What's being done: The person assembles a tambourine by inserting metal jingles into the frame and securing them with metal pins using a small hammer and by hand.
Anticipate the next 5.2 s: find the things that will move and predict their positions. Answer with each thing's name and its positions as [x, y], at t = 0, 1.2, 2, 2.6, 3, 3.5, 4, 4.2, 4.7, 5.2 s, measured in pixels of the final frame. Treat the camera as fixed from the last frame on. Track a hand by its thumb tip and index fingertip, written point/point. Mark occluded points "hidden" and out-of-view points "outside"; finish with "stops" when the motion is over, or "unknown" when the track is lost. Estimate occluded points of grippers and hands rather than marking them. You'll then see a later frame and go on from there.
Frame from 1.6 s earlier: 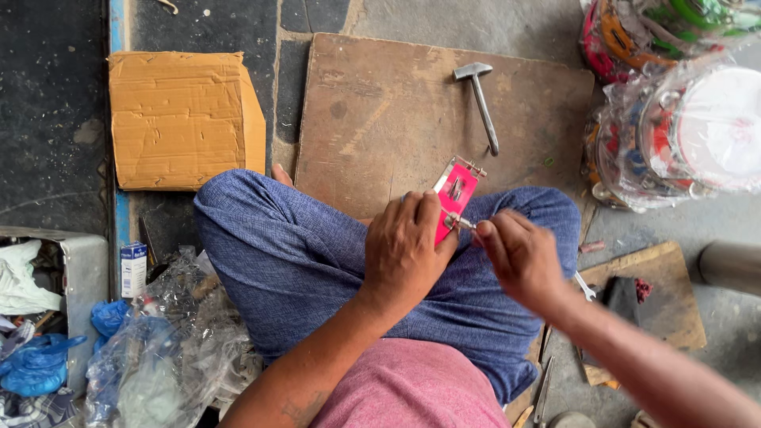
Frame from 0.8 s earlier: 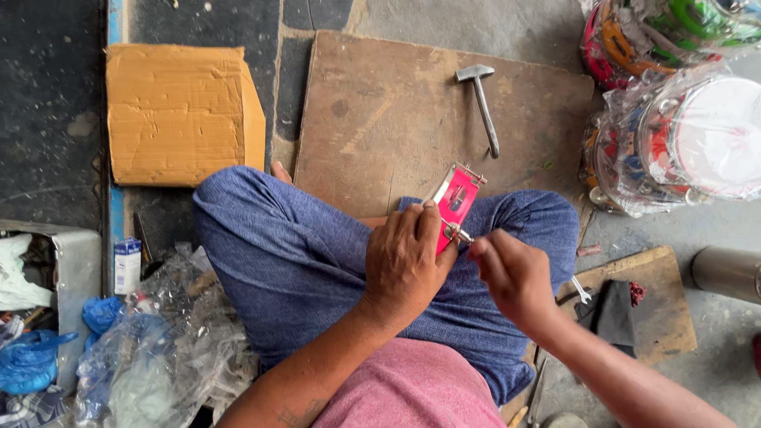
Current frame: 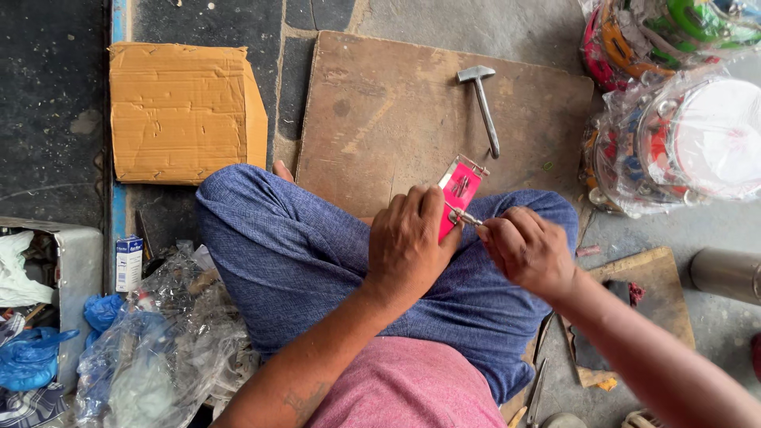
pink tambourine: [447, 214] [439, 220] [442, 225] [438, 223] [436, 239] [433, 270] [437, 275] [434, 273] [474, 237] [441, 252]
small metal tuning key: [471, 220] [465, 228] [469, 247] [465, 228] [472, 263] hidden hidden hidden hidden hidden
left hand: [460, 223]/[440, 193] [451, 230]/[432, 200] [453, 246]/[436, 213] [449, 235]/[431, 201] [451, 260]/[430, 211] [460, 334]/[454, 283] [452, 355]/[457, 303] [457, 362]/[459, 300] [413, 367]/[390, 288] [388, 289]/[345, 216]
right hand: [477, 231]/[490, 228] [479, 234]/[477, 256] [468, 263]/[486, 247] [475, 230]/[487, 242] [489, 258]/[481, 276] [493, 317]/[491, 306] [524, 282]/[508, 296] [515, 292]/[496, 282] [538, 309]/[530, 290] [526, 291]/[510, 273]

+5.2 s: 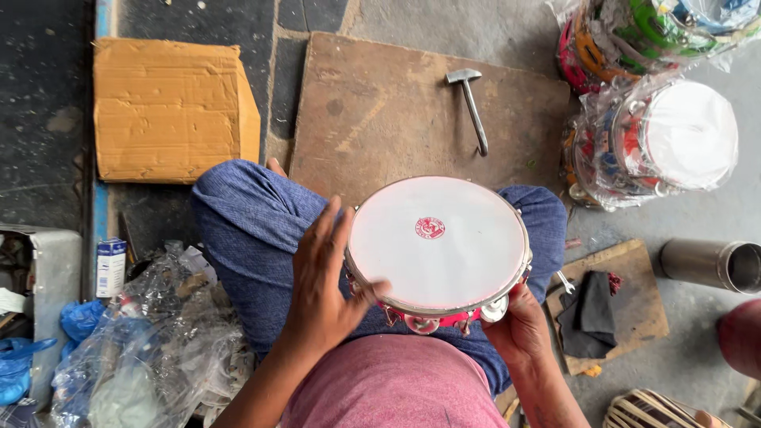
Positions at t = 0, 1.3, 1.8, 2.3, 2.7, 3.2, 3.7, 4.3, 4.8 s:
pink tambourine: [436, 250] [447, 241] stops
small metal tuning key: hidden [488, 318] [467, 265] [463, 268] [469, 271] [471, 274] [463, 270] [460, 271] [466, 263]
left hand: [388, 285]/[343, 215] [447, 278]/[425, 223] [451, 277]/[433, 219] [447, 275]/[432, 218] stops
right hand: [518, 286]/[501, 271] [481, 322]/[488, 311] [475, 276]/[482, 266] [475, 274]/[480, 268] [467, 293]/[471, 265] [469, 288]/[473, 264] [479, 265]/[474, 267] [469, 279]/[457, 268] [468, 289]/[480, 257]

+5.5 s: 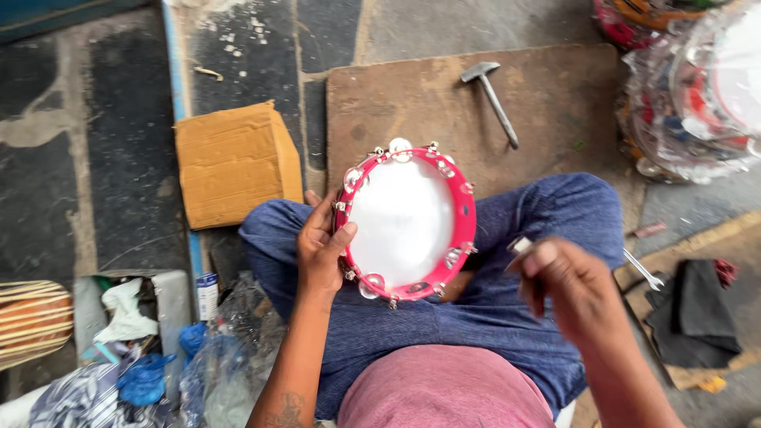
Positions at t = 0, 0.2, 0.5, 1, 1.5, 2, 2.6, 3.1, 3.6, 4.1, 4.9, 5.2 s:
pink tambourine: [404, 222] [418, 232] [415, 234] [424, 235] [455, 274] [461, 275] [436, 257] [437, 253] [439, 254] [436, 248] [429, 240] [427, 239]
small metal tuning key: [520, 247] [528, 217] [513, 204] [517, 193] [505, 193] [506, 193] [511, 257] [469, 282] [486, 290] [473, 274] [449, 260] [451, 258]
left hand: [356, 225]/[340, 188] [349, 236]/[344, 200] [337, 244]/[336, 205] [360, 281]/[351, 224] [434, 369]/[422, 281] [397, 296]/[386, 240] [463, 300]/[431, 227] [464, 294]/[426, 221] [455, 289]/[424, 225] [457, 283]/[423, 237] [442, 271]/[408, 226] [439, 270]/[405, 227]
right hand: [548, 250]/[531, 271] [542, 214]/[521, 216] [530, 201]/[510, 217] [533, 189]/[510, 192] [516, 186]/[480, 191] [518, 193]/[484, 199] [520, 264]/[515, 263] [475, 291]/[477, 273] [501, 285]/[490, 294] [474, 296]/[481, 269] [459, 272]/[458, 252] [469, 263]/[465, 286]

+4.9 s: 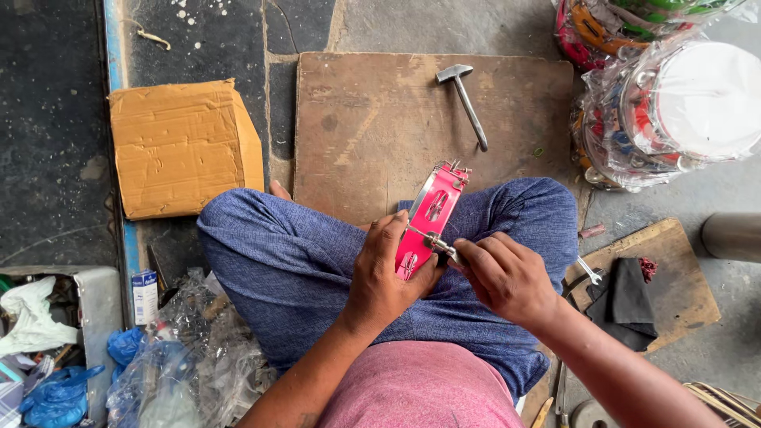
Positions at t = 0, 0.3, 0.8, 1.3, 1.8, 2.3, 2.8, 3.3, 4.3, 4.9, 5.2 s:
pink tambourine: [426, 228] [424, 227] [419, 223] [422, 227] [436, 240] [442, 255] [483, 267] [496, 242] [429, 252] [436, 250] [437, 248]
small metal tuning key: [446, 248] [442, 247] [444, 238] [448, 236] [467, 270] [524, 238] hidden hidden [503, 262] [484, 273] [482, 270]
left hand: [437, 260]/[406, 213] [434, 259]/[403, 214] [433, 250]/[401, 205] [436, 250]/[407, 205] [443, 274]/[419, 227] [468, 306]/[451, 253] [429, 290]/[414, 255] [412, 240]/[400, 240] [448, 278]/[432, 249] [458, 296]/[439, 240] [455, 291]/[438, 234]
right hand: [455, 260]/[457, 241] [460, 252]/[454, 276] [445, 258]/[458, 233] [453, 253]/[464, 239] [469, 283]/[473, 287] [539, 255]/[515, 251] [570, 264]/[551, 248] [543, 249]/[519, 230] [516, 273]/[522, 280] [489, 284]/[500, 278] [486, 278]/[495, 275]

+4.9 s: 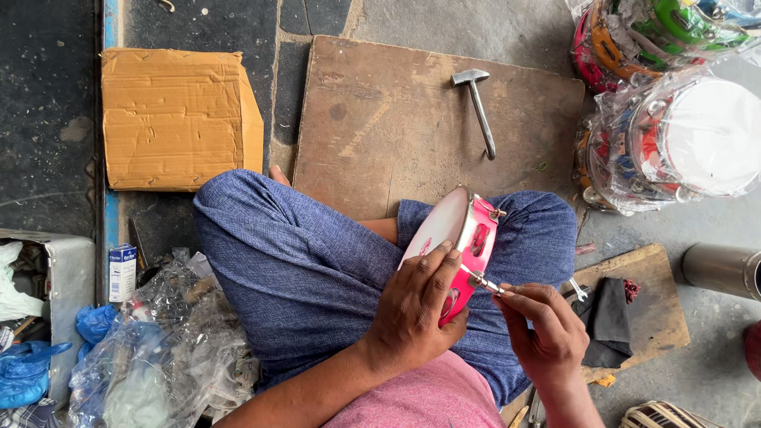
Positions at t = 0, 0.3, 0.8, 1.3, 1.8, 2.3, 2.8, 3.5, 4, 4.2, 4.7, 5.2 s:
small metal tuning key: [492, 287] [492, 284] [490, 279] [487, 276] [483, 273] [487, 267] [478, 265] [480, 285] [474, 276] [470, 275] stops
left hand: [465, 308]/[456, 251] [462, 303]/[455, 244] [461, 293]/[452, 236] [457, 289]/[448, 234] [447, 280]/[433, 224] [461, 301]/[435, 233] [431, 273]/[438, 229] [454, 293]/[442, 242] [449, 288]/[435, 236] [447, 287]/[433, 234] [441, 285]/[428, 235] [446, 291]/[432, 236]
right hand: [497, 298]/[510, 294] [494, 291]/[506, 290] [500, 292]/[509, 284] [506, 286]/[491, 299] [475, 303]/[498, 270] [508, 258]/[495, 282] [499, 258]/[484, 280] [494, 270]/[494, 308] [468, 290]/[485, 269] [484, 270]/[474, 293] [470, 295]/[484, 268] [478, 280]/[471, 291]

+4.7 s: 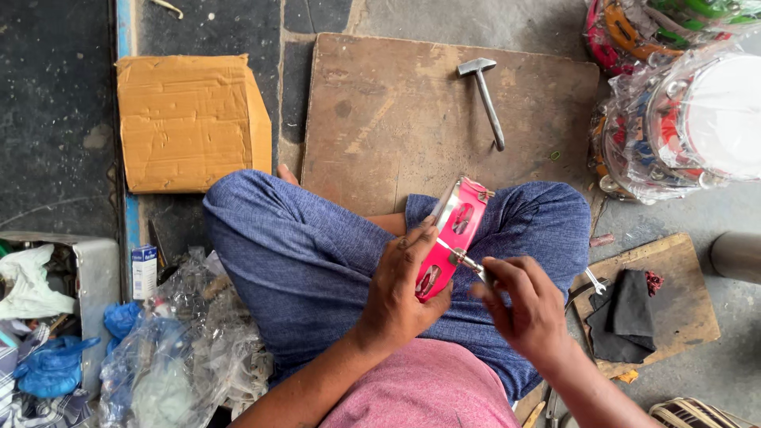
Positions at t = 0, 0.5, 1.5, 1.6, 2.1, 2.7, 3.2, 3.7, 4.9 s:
pink tambourine: [444, 244] [445, 246] [453, 251] [454, 247] [453, 249] [452, 248] [452, 243] [411, 228] [453, 231]
small metal tuning key: [478, 269] [475, 269] [481, 281] [487, 274] [489, 282] [482, 281] [485, 258] [525, 264] [510, 283]
left hand: [446, 279]/[430, 229] [452, 284]/[434, 229] [453, 296]/[446, 235] [455, 295]/[445, 235] [457, 294]/[453, 236] [449, 294]/[450, 234] [453, 277]/[449, 214] [385, 228]/[364, 174] [432, 230]/[447, 203]
right hand: [476, 289]/[491, 262] [486, 274]/[481, 285] [494, 298]/[494, 306] [497, 284]/[492, 293] [505, 291]/[496, 299] [492, 291]/[487, 296] [481, 272]/[491, 263] [537, 268]/[514, 285] [527, 281]/[528, 290]

